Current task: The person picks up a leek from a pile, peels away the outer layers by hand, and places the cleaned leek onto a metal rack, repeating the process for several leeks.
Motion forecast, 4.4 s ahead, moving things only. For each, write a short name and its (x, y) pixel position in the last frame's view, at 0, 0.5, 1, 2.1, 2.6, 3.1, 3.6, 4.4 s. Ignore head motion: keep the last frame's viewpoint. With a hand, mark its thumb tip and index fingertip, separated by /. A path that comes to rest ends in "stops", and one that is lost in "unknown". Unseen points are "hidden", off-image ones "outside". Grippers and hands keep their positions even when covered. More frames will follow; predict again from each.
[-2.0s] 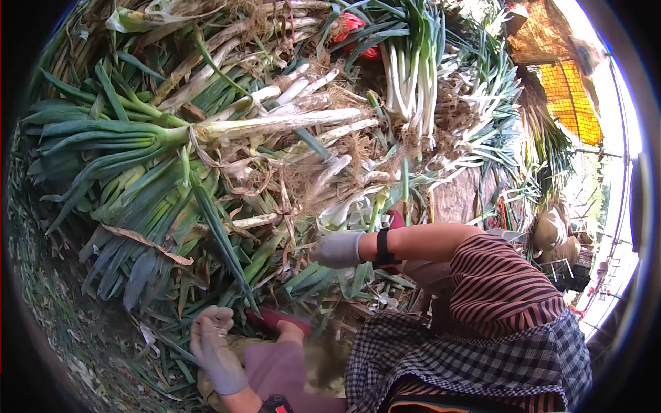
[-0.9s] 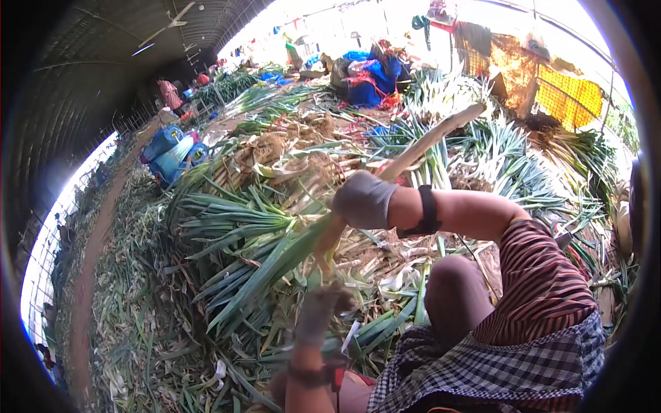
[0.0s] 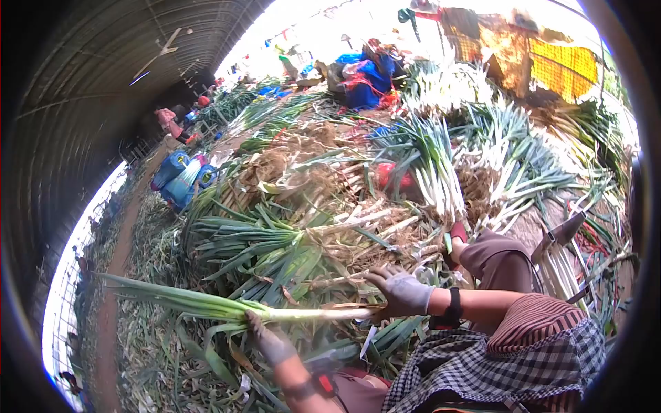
leek with long green leaves: (263, 314) (294, 296) (303, 295) (306, 297) (315, 279) (315, 294) (331, 232) (299, 323)
left hand: (258, 315)/(248, 306) (297, 296)/(273, 291) (303, 301)/(294, 295) (289, 317)/(287, 320) (323, 290)/(316, 296) (328, 305)/(329, 314) (377, 361)/(378, 365) (307, 306)/(316, 312)
right hand: (377, 317)/(366, 274) (377, 322)/(378, 313) (387, 316)/(389, 315) (390, 336)/(388, 330) (384, 319)/(377, 315) (388, 316)/(383, 320) (403, 271)/(395, 283) (386, 341)/(394, 359)

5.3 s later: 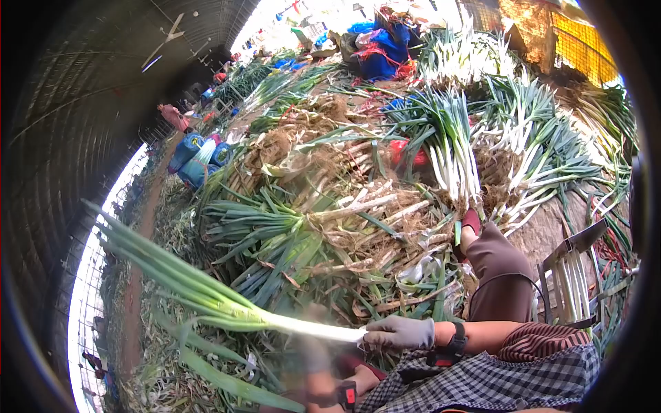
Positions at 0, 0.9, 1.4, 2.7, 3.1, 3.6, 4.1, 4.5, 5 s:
leek with long green leaves: (263, 320) (283, 293) (280, 280) (287, 295) (279, 290) (259, 295) (261, 302) (263, 293) (227, 313)
left hand: (309, 318)/(317, 307) (291, 306)/(287, 310) (365, 349)/(364, 350) (295, 306)/(291, 306) (392, 342)/(386, 340) (271, 323)/(289, 315) (295, 317)/(305, 304) (334, 340)/(332, 332) (225, 302)/(236, 298)
right hand: (366, 338)/(365, 346) (370, 329)/(368, 347) (371, 314)/(368, 320) (369, 322)/(374, 311) (370, 316)/(372, 308) (363, 326)/(363, 330) (366, 329)/(366, 341) (368, 324)/(366, 328) (349, 333)/(342, 314)

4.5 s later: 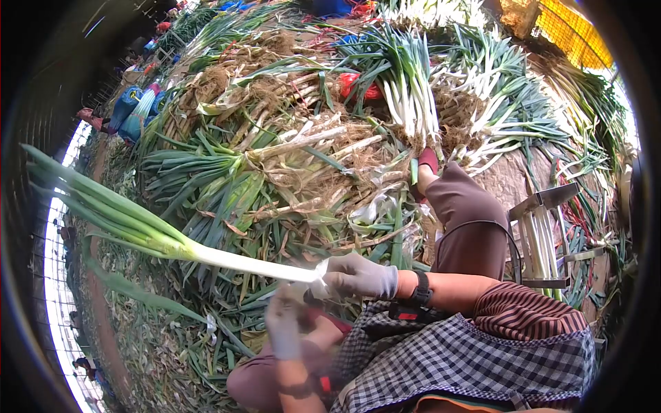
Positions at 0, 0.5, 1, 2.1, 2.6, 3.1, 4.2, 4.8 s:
leek with long green leaves: (194, 252) (161, 282) (167, 308) (173, 321) (175, 309) (202, 293) (223, 303) (216, 294)
leek with thick white stalk: (247, 158) (247, 158) (247, 158) (248, 158) (259, 203) (245, 271) (266, 282) (260, 275)
left hand: (286, 298)/(283, 288) (157, 270)/(167, 263) (146, 302)/(150, 292) (166, 307)/(167, 294) (172, 295)/(175, 284) (207, 278)/(206, 267) (231, 295)/(224, 276) (223, 278)/(217, 273)
right hand: (323, 280)/(321, 283) (301, 294)/(290, 269) (246, 338)/(265, 358) (282, 163)/(288, 153) (274, 223)/(281, 219) (296, 295)/(296, 278) (383, 280)/(384, 269) (234, 293)/(236, 275)

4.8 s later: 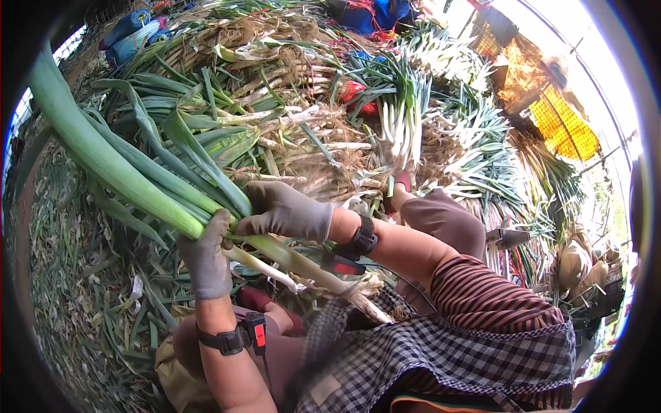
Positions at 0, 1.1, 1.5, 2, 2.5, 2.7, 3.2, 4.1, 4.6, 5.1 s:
leek with long green leaves: (202, 233) (189, 249) (189, 249) (205, 230) (207, 235) (217, 238) (217, 238) (211, 236) (208, 246) (202, 259)
leek with thick white stalk: (246, 231) (240, 245) (238, 246) (238, 231) (250, 227) (252, 221) (252, 215) (245, 235) (237, 243) (244, 254)
left hand: (223, 213)/(213, 205) (209, 231)/(205, 222) (211, 229)/(202, 220) (224, 211)/(216, 209) (228, 212)/(219, 207) (238, 210)/(229, 206) (240, 214)/(236, 211) (238, 212)/(219, 205) (227, 222)/(210, 206) (232, 242)/(216, 202)
right hand: (239, 233)/(238, 215) (249, 240)/(248, 239) (306, 260)/(308, 253) (290, 263)/(300, 251) (303, 255)/(296, 237) (287, 258)/(293, 260) (297, 247)/(286, 266) (279, 274)/(290, 247) (337, 252)/(340, 250) (301, 272)/(296, 278)

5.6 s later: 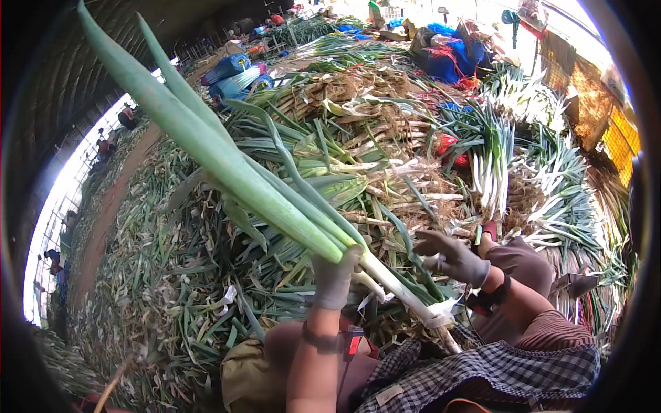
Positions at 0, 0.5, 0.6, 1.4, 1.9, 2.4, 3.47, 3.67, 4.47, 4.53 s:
leek with long green leaves: (339, 258) (285, 200) (265, 207) (190, 285) (246, 240) (283, 234) (285, 237) (246, 242) (287, 229) (288, 229)
leek with thick white stalk: (364, 256) (296, 186) (274, 192) (206, 279) (247, 220) (256, 204) (260, 202) (226, 215) (260, 187) (261, 186)
left hand: (358, 247)/(350, 229) (307, 189)/(303, 181) (283, 191)/(284, 186) (198, 265)/(199, 271) (259, 219)/(252, 216) (301, 217)/(287, 211) (304, 225)/(290, 211) (252, 225)/(252, 215) (305, 213)/(287, 203) (305, 213)/(287, 203)
right hand: (420, 279)/(415, 259) (360, 274)/(354, 278) (344, 279)/(342, 286) (518, 299)/(507, 301) (366, 264)/(369, 244) (353, 250)/(355, 239) (399, 228)/(395, 231) (435, 227)/(432, 231) (364, 253)/(353, 263) (366, 256)/(355, 266)

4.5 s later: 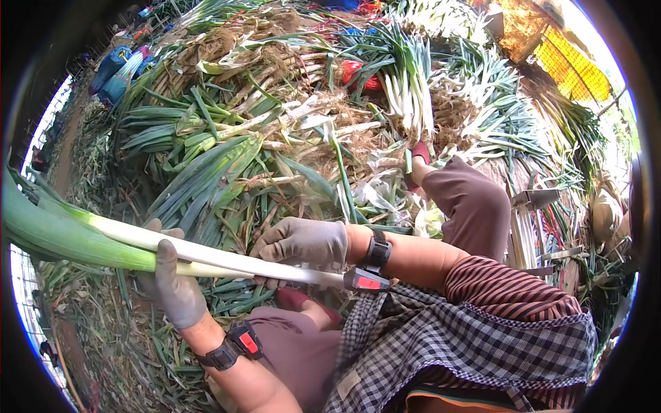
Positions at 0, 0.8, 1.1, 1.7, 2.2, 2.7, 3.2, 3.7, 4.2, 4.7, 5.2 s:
leek with long green leaves: (157, 262) (139, 272) (131, 278) (118, 293) (128, 280) (162, 284) (209, 196) (408, 77) stops
leek with thick white stalk: (108, 228) (100, 243) (92, 251) (98, 280) (97, 265) (136, 269) (182, 151) (415, 71) (418, 76) stops
leek with broad fanned leaves: (260, 140) (260, 140) (260, 140) (260, 140) (260, 140) (260, 140) (260, 140) (260, 140) (263, 148) (280, 207) (206, 224)
left hand: (160, 242)/(151, 224) (147, 243)/(143, 222) (140, 248)/(135, 229) (120, 273)/(115, 256) (127, 250)/(137, 248) (124, 265)/(129, 252) (245, 167)/(245, 149) (181, 197)/(190, 185) (193, 184)/(200, 178) (267, 224)/(282, 240) (191, 229)/(184, 219)
right hand: (260, 256)/(255, 268) (286, 259)/(280, 251) (279, 259)/(277, 251) (324, 227)/(322, 204) (284, 261)/(287, 247) (358, 237)/(355, 229) (306, 247)/(298, 236) (398, 66)/(411, 66) (277, 135)/(276, 133) (318, 220)/(318, 207) (328, 250)/(337, 226)

